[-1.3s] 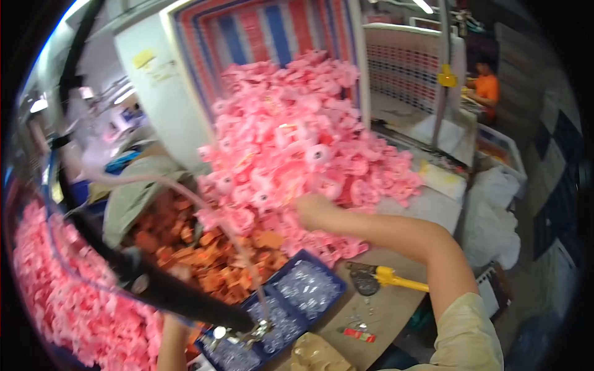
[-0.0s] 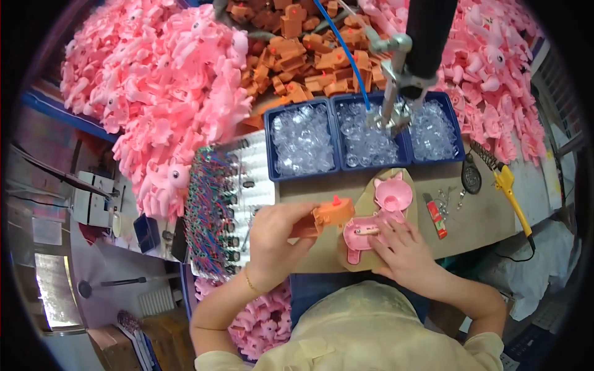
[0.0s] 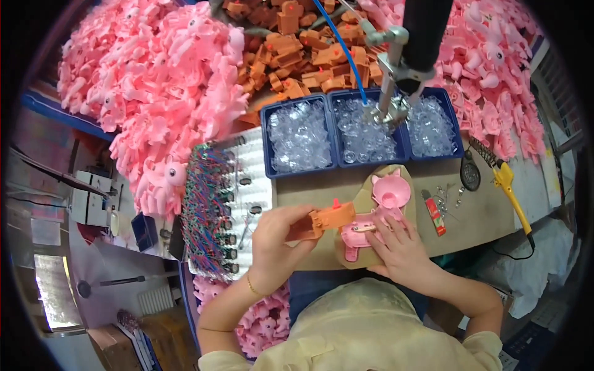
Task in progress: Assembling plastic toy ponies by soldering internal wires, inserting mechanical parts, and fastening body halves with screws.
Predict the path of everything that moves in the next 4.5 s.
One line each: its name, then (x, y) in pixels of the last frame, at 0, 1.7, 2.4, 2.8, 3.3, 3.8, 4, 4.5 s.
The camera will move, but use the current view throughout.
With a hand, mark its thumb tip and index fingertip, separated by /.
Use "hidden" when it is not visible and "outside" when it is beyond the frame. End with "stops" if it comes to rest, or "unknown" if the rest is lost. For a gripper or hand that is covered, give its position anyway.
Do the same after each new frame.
orange motor gearbox: (323, 220) (390, 196) (381, 238) (382, 218) (369, 219) stops
colored wire harness with speaker and LEDs: (248, 225) (248, 225) (248, 225) (248, 225) (249, 229) (313, 227) (344, 228) (342, 234)
left hand: (309, 233)/(308, 208) (380, 232)/(372, 205) (357, 270)/(369, 239) (376, 245)/(371, 216) (245, 246)/(241, 241) (287, 234)/(301, 228) (321, 238)/(330, 229) (324, 239)/(323, 232)
right hand: (376, 271)/(372, 241) (398, 196)/(399, 195) (396, 261)/(396, 231) (411, 222)/(406, 197) (424, 216)/(429, 226) (359, 246)/(359, 234) (367, 230)/(370, 214) (371, 241)/(369, 217)

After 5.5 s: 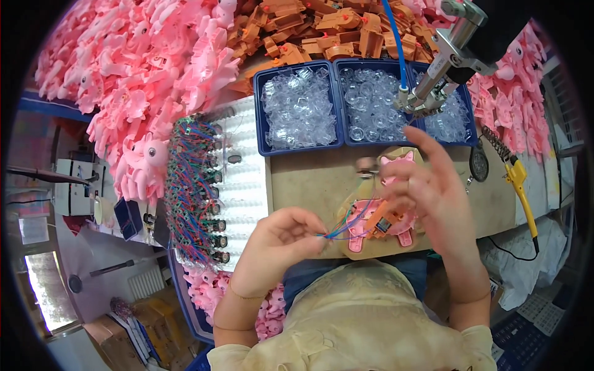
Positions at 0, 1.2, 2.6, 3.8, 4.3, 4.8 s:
colored wire harness with speaker and LEDs: (353, 211) (382, 210) (341, 196) (326, 251) (337, 252) (338, 204)
left hand: (321, 239)/(320, 221) (367, 244)/(367, 224) (310, 200)/(317, 206) (321, 244)/(317, 246) (323, 257)/(325, 255) (340, 217)/(341, 208)
right hand: (408, 182)/(400, 145) (391, 191)/(385, 181) (376, 239)/(368, 217) (346, 247)/(346, 243) (333, 235)/(321, 218) (492, 222)/(495, 211)

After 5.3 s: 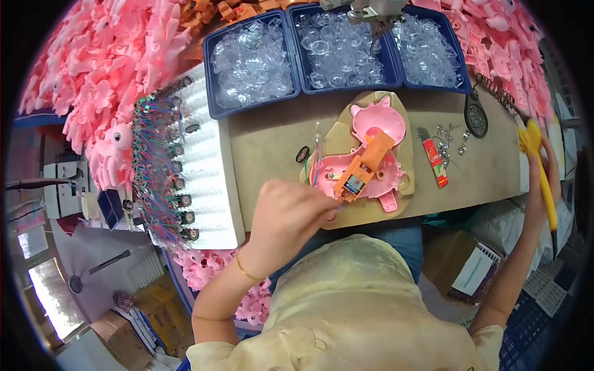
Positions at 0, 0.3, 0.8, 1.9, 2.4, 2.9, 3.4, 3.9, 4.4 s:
yellow soldering iron: (532, 142) (527, 201) (418, 269) (354, 251) (361, 254) (380, 242) (416, 225) (395, 218) (403, 216)
left hand: (330, 211)/(332, 196) (345, 209)/(349, 199) (347, 206)/(342, 203) (348, 203)/(347, 201) (348, 202)/(347, 202) (344, 204)/(345, 201) (350, 198)/(348, 196) stops
right hand: (537, 160)/(543, 141) (531, 225)/(543, 204) (432, 319)/(466, 281) (406, 292)/(422, 277) (411, 297)/(420, 267) (425, 297)/(457, 264) (442, 302)/(470, 251) (420, 289)/(452, 261) (434, 288)/(461, 256)

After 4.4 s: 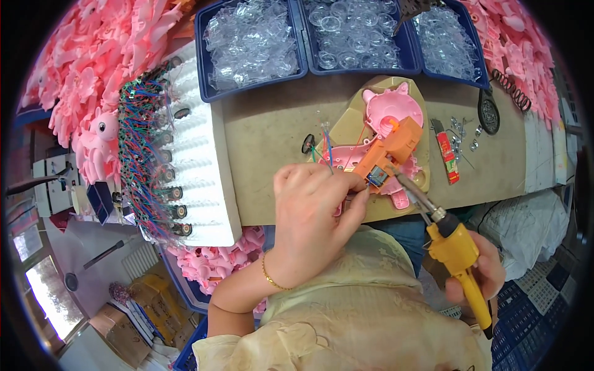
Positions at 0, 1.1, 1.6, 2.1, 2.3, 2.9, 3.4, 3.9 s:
yellow soldering iron: (453, 249) (474, 234) (437, 257) (430, 260) (441, 257) (432, 258) (444, 254) (471, 236)
right hand: (441, 289)/(472, 259) (463, 275)/(504, 239) (426, 294)/(460, 270) (421, 291)/(441, 262) (426, 294)/(458, 264) (422, 293)/(453, 266) (432, 288)/(456, 254) (459, 275)/(495, 244)

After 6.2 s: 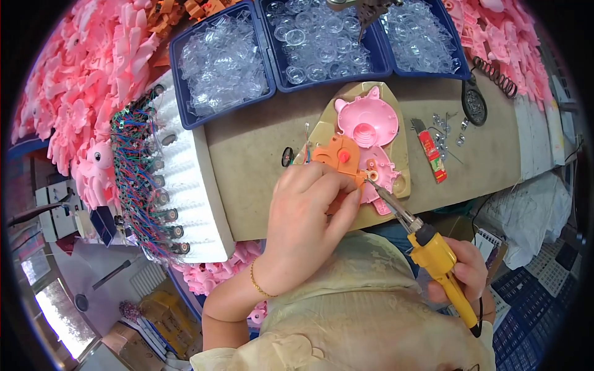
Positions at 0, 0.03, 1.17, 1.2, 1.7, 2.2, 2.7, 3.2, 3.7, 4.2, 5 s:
orange motor gearbox: (338, 161) (337, 162) (335, 161) (334, 161) (330, 165) (337, 159) (343, 181) (347, 150) (378, 193) (342, 210) (342, 210)
colored wire harness with speaker and LEDs: (304, 158) (304, 158) (302, 158) (301, 158) (297, 156) (299, 153) (296, 185) (306, 155) (316, 156) (316, 158) (318, 153)
yellow soldering iron: (433, 256) (432, 256) (424, 254) (425, 254) (491, 203) (528, 118) stops
left hand: (349, 196)/(344, 195) (349, 196)/(344, 195) (348, 197)/(343, 196) (348, 197)/(343, 196) (343, 199)/(339, 198) (348, 193)/(342, 189) (266, 205)/(266, 192) (277, 162)/(289, 147) (306, 190)/(305, 177) (306, 200)/(298, 178) (295, 217)/(292, 208)
right hand: (425, 293)/(447, 260) (425, 297)/(456, 265) (414, 291)/(445, 269) (414, 291)/(445, 269) (482, 236)/(507, 204) (525, 133)/(529, 119) (364, 155)/(358, 142) (374, 125)/(379, 118) (418, 189)/(420, 175) (328, 194)/(314, 177) (329, 196)/(324, 186)

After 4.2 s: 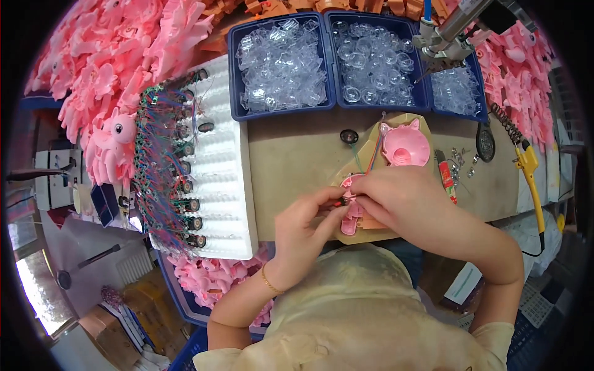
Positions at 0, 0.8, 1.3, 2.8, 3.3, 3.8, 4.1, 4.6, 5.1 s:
orange motor gearbox: (373, 219) (373, 219) (373, 219) (394, 206) (377, 238) stops
colored wire harness with speaker and LEDs: (358, 172) (361, 167) (363, 165) (358, 169) (374, 154) (365, 172) (368, 178) (376, 168) (383, 169)
left hand: (342, 208)/(337, 187) (327, 223)/(329, 214) (335, 230)/(343, 203) (342, 223)/(354, 195) (371, 179)/(365, 175) (367, 154)/(368, 155) (374, 181)/(372, 157) (372, 173)/(367, 162) (375, 176)/(373, 166)
right hand: (366, 205)/(356, 188) (364, 207)/(363, 198) (362, 209)/(369, 203) (429, 206)/(429, 189) (404, 240)/(407, 234) (398, 187)/(410, 185) (416, 221)/(419, 212) (394, 198)/(392, 188) (385, 197)/(383, 187)

